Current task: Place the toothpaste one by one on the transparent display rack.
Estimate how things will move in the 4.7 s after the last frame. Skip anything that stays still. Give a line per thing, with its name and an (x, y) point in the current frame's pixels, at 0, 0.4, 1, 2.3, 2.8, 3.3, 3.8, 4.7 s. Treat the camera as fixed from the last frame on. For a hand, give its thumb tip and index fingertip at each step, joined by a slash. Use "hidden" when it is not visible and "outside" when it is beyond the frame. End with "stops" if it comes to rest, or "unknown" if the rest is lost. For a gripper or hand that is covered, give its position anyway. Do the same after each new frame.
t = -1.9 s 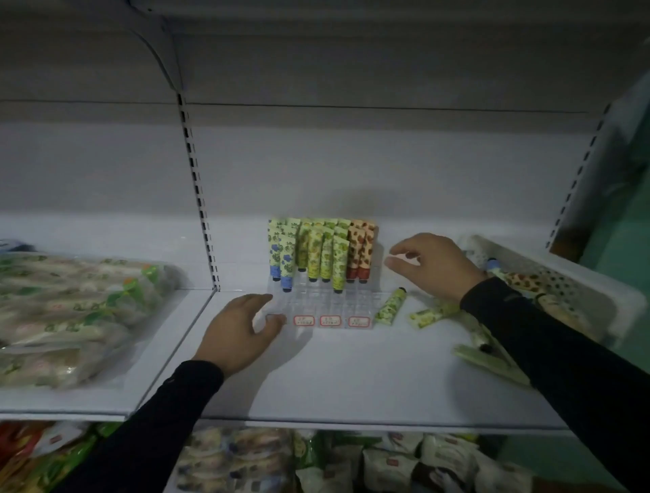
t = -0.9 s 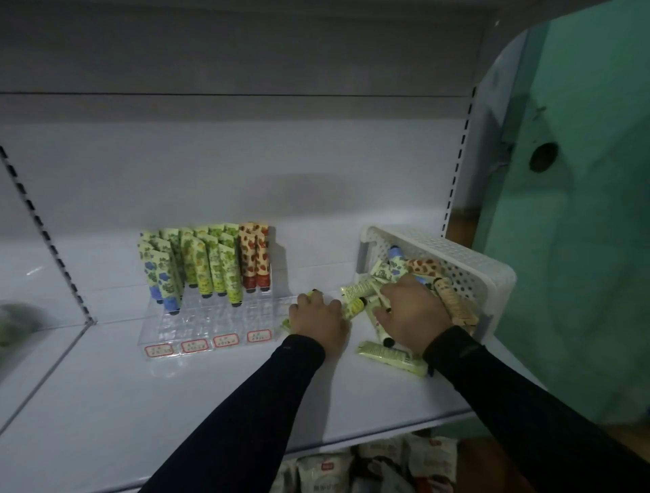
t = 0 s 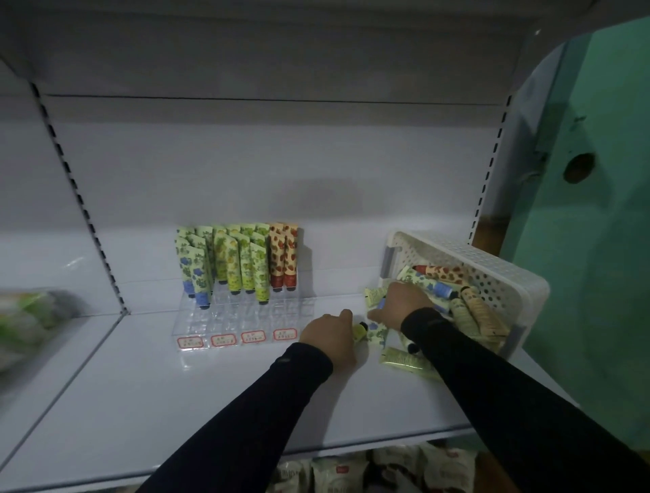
green patterned tube: hidden hidden (253, 345) (129, 333) (130, 333) (131, 334) (125, 331) (169, 307)
yellow-green patterned tube: (359, 331) (326, 362) (267, 354) (136, 323) (139, 323) (140, 323) (134, 320) (209, 306)
blue-ended floral tube: (377, 305) (364, 323) (342, 306) (147, 273) (150, 281) (150, 283) (136, 283) (143, 276)
left hand: (361, 342)/(345, 323) (318, 390)/(317, 350) (254, 376)/(273, 329) (147, 336)/(118, 309) (147, 336)/(116, 309) (147, 336)/(118, 309) (140, 331)/(115, 307) (184, 309)/(177, 292)
right hand: (369, 312)/(387, 307) (354, 334)/(377, 334) (351, 292)/(359, 285) (181, 238)/(193, 248) (182, 251)/(192, 259) (186, 250)/(193, 253) (162, 228)/(192, 251) (227, 300)/(233, 295)

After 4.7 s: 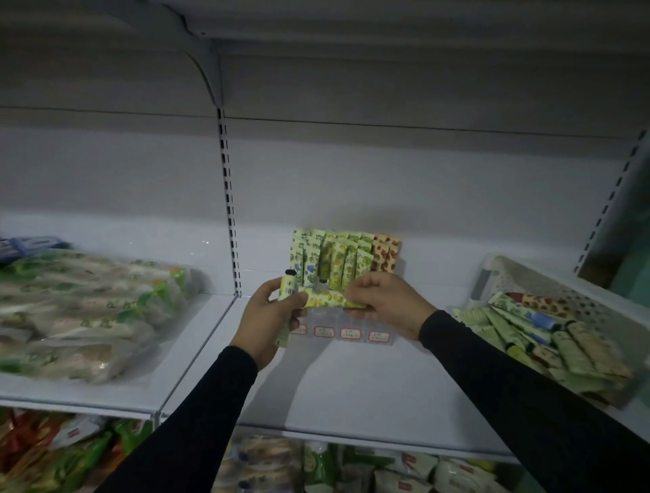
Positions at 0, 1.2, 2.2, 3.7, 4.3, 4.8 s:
green patterned tube: (286, 295) (265, 306) (267, 307) (310, 303) (327, 295) (347, 328)
yellow-green patterned tube: (327, 298) (328, 253) (325, 266) stops
left hand: (306, 298)/(299, 283) (273, 305)/(272, 298) (276, 307)/(273, 297) (322, 311)/(315, 292) (323, 302)/(318, 288) (350, 319)/(340, 314)
right hand: (345, 295)/(345, 292) (341, 227)/(351, 244) (334, 239)/(339, 248) (332, 275)/(336, 290) (358, 301)/(358, 293) (354, 297)/(354, 300)

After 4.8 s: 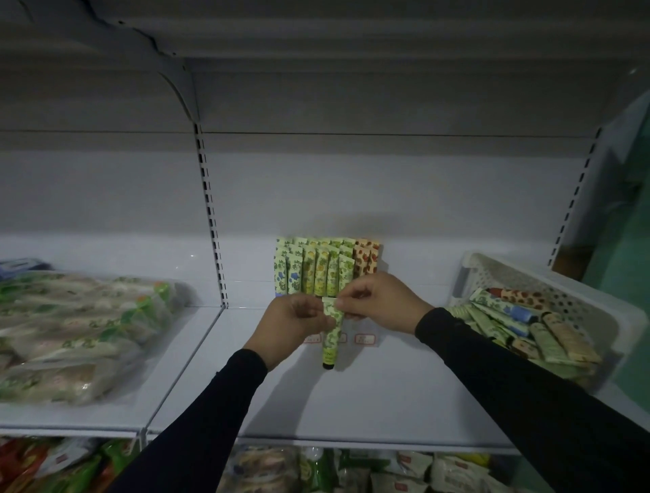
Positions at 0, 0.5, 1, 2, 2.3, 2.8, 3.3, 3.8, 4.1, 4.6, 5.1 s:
green patterned tube: (331, 332) (348, 283) (332, 272) (331, 282) stops
pile of assorted patterned tubes: (523, 330) (523, 330) (523, 330) (523, 330) (523, 330) (523, 330) (523, 330) (523, 330) (523, 330) (510, 339) (497, 349)
left hand: (333, 323)/(323, 319) (277, 337)/(262, 337) (276, 350)/(258, 359) (276, 350)/(258, 357) (276, 350)/(259, 357) (276, 350)/(259, 356) (276, 345)/(262, 345) (378, 346)/(368, 317) (450, 369)/(437, 335) (439, 376)/(424, 342) (457, 388)/(439, 344)
right hand: (336, 302)/(336, 305) (358, 256)/(357, 263) (336, 245)/(345, 261) (338, 258)/(345, 271) (338, 258)/(343, 271) (335, 257)/(343, 269) (363, 246)/(375, 267) (448, 310)/(451, 302) (491, 331)/(512, 316) (494, 346)/(522, 323) (472, 348)/(498, 329)

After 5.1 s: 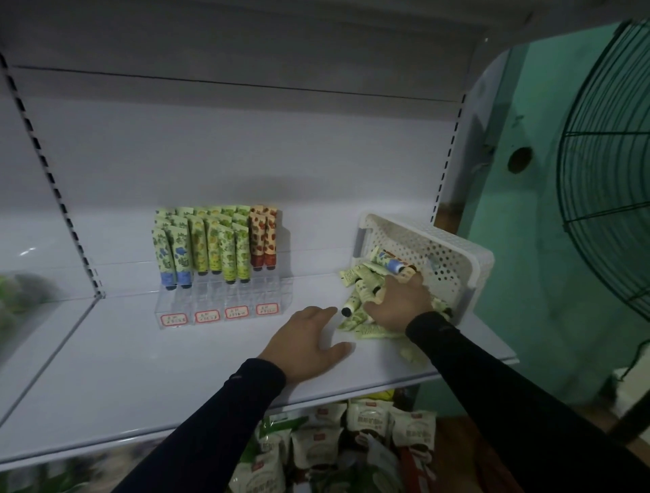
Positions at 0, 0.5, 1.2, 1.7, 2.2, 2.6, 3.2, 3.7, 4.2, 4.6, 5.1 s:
yellow-green patterned tube: hidden hidden hidden hidden hidden hidden (384, 291) (317, 297) (264, 283) (203, 261) (153, 245)
yellow-green patterned tube: hidden hidden hidden hidden hidden hidden (367, 308) (308, 306) (234, 287) (134, 293) (137, 296)
green patterned tube: hidden hidden (365, 297) (347, 296) (328, 302) (331, 314) (322, 312) (294, 304) (217, 292) (117, 292) (119, 298)
red and cream patterned tube: hidden hidden hidden hidden hidden (318, 300) (312, 291) (278, 292) (205, 289) (99, 294) (101, 300)
pile of assorted patterned tubes: (386, 300) (382, 306) (387, 304) (377, 301) (374, 300) (371, 299) (378, 288) stops
left hand: (351, 340)/(337, 303) (356, 343)/(345, 308) (383, 342)/(379, 299) (335, 324)/(342, 314) (325, 321)/(316, 295) (333, 330)/(310, 314) (318, 311)/(321, 319) (312, 313)/(309, 304) (239, 323)/(235, 304) (146, 309)/(135, 301) (145, 315)/(134, 303)
right hand: (367, 302)/(390, 282) (360, 288)/(360, 276) (420, 363)/(391, 325) (383, 341)/(378, 326) (365, 346)/(352, 313) (369, 340)/(353, 312) (362, 296)/(358, 303) (305, 295)/(296, 293) (264, 275)/(266, 286) (224, 252)/(243, 242) (210, 219)/(217, 238)

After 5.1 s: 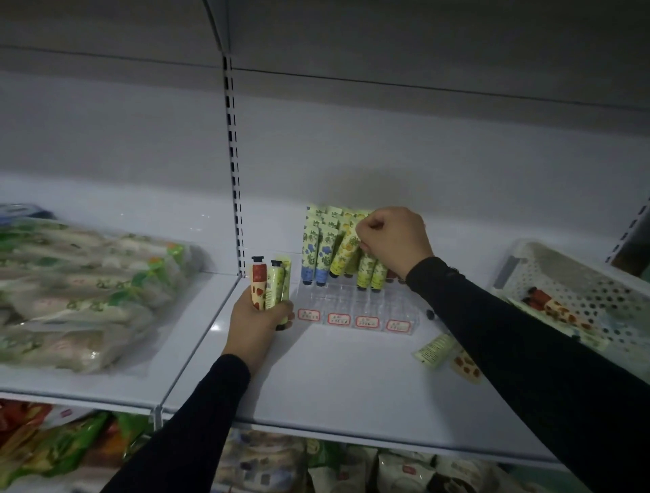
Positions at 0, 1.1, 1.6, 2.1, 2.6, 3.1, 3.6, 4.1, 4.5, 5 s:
yellow-green patterned tube: (285, 287) (285, 287) (288, 287) (289, 287) (292, 286) (292, 287) (351, 289) (368, 278) (369, 252) (359, 255)
green patterned tube: (274, 286) (274, 285) (276, 286) (276, 286) (278, 286) (277, 287) (323, 280) (284, 283) (277, 292) (274, 291)
red and cream patterned tube: (258, 284) (259, 284) (260, 285) (261, 285) (262, 285) (262, 285) (303, 276) (268, 282) (262, 290) (257, 289)
left hand: (289, 305)/(284, 293) (290, 305)/(286, 294) (289, 306)/(286, 295) (291, 306)/(287, 294) (291, 307)/(288, 294) (291, 306)/(287, 296) (341, 311)/(335, 293) (299, 297)/(291, 298) (287, 305)/(276, 313) (285, 304)/(275, 312)
right hand: (366, 224)/(369, 244) (345, 223)/(357, 242) (345, 225)/(359, 244) (346, 227)/(361, 244) (343, 226)/(359, 245) (360, 207)/(380, 237) (341, 258)/(361, 284) (370, 245)/(367, 256) (384, 218)/(392, 240) (365, 223)/(374, 250)

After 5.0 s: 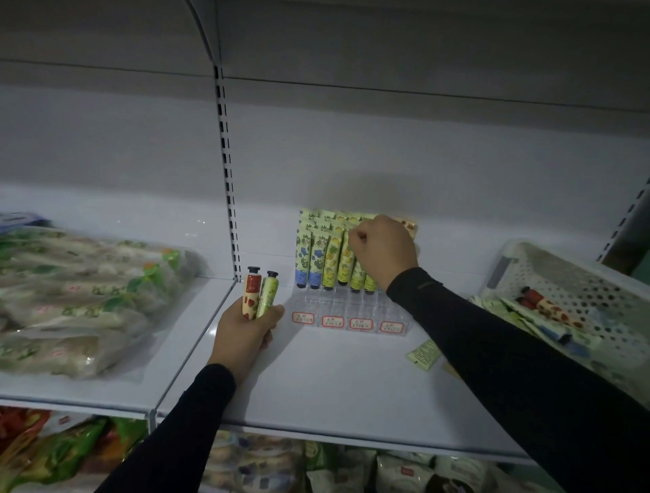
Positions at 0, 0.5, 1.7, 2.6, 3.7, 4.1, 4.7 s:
yellow-green patterned tube: (347, 258) (343, 262) (345, 262) (364, 263) stops
green patterned tube: (267, 295) (266, 294) (267, 295) (332, 310) (383, 314) (387, 267) (376, 276)
red and cream patterned tube: (251, 293) (250, 293) (251, 293) (325, 288) (318, 278) (261, 292) (262, 294)
left hand: (279, 307)/(269, 316) (278, 307)/(268, 314) (279, 307)/(268, 314) (348, 306)/(343, 315) (338, 295)/(336, 302) (272, 301)/(268, 316) (274, 301)/(269, 319)
right hand: (356, 226)/(366, 252) (355, 234)/(361, 251) (356, 236)/(367, 244) (342, 276)/(337, 261) (382, 282)/(381, 286) (402, 236)/(401, 254) (383, 249)/(391, 271)

